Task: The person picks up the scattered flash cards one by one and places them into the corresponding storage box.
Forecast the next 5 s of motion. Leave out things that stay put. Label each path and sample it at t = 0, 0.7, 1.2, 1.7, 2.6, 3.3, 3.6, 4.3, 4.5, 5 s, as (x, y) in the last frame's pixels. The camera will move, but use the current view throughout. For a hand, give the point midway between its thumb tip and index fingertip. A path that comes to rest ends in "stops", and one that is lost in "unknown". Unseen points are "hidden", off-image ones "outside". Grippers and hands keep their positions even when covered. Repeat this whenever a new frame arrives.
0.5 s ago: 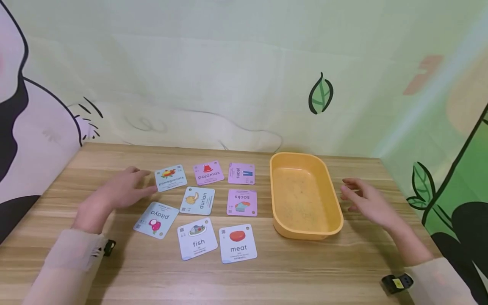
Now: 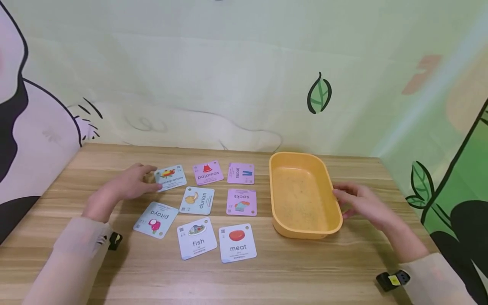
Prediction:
light blue pomegranate flash card: (170, 178) (171, 177) (170, 177) (169, 177) (164, 178) (163, 178) (164, 177) (170, 171) (176, 170) (195, 174)
left hand: (164, 175) (167, 174) (167, 176) (166, 177) (161, 175) (157, 172) (157, 169) (163, 164) (168, 164) (187, 167)

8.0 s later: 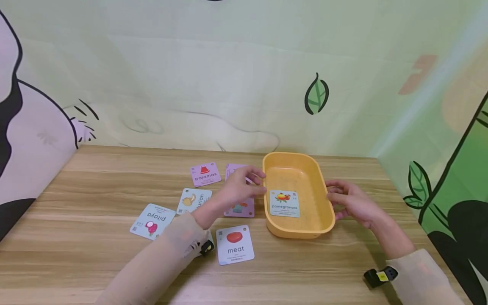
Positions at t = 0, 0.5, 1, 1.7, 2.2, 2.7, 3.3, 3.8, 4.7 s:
left hand: (261, 182) (253, 191) (231, 195) (197, 201) (178, 208) (167, 215) (162, 216) (158, 212) (150, 204)

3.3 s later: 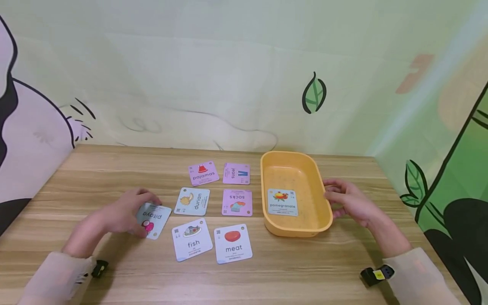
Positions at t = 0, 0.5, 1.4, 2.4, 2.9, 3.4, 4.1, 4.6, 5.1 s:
light blue pitaya flash card: (152, 221) (148, 221) (148, 218) (181, 204) (201, 195) (222, 192) (251, 192) (267, 187) (273, 186)
left hand: (159, 216) (156, 211) (147, 203) (175, 193) (193, 185) (211, 183) (239, 183) (254, 177) (263, 177)

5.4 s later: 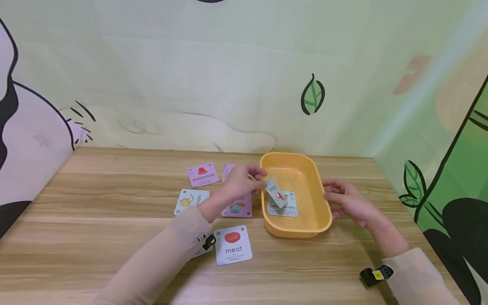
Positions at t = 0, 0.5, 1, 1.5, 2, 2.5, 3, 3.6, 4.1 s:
light blue pitaya flash card: (276, 193) (292, 200) stops
left hand: (262, 178) (255, 179) (231, 175) (211, 170) (201, 170) (200, 172) (200, 172) (197, 168) (197, 167)

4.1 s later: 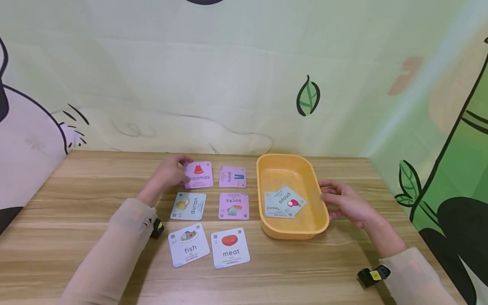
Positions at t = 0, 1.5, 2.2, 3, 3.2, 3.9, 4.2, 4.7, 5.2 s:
pink pajamas flash card: (198, 175) (230, 178) (257, 187) (269, 190) (272, 197) (276, 199) stops
left hand: (193, 169) (221, 172) (246, 180) (260, 180) (261, 180) (251, 179) (238, 181) (217, 182) (199, 188)

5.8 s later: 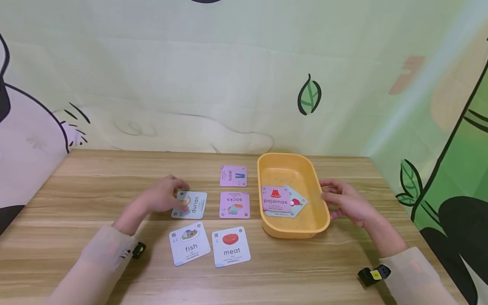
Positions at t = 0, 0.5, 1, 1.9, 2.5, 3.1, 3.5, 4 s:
light blue durian flash card: (190, 205) (190, 205) (192, 204) (192, 200) (196, 196) (201, 191) (216, 189) (233, 190)
left hand: (191, 195) (189, 199) (190, 196) (186, 188) (189, 185) (193, 181) (203, 179) (218, 181)

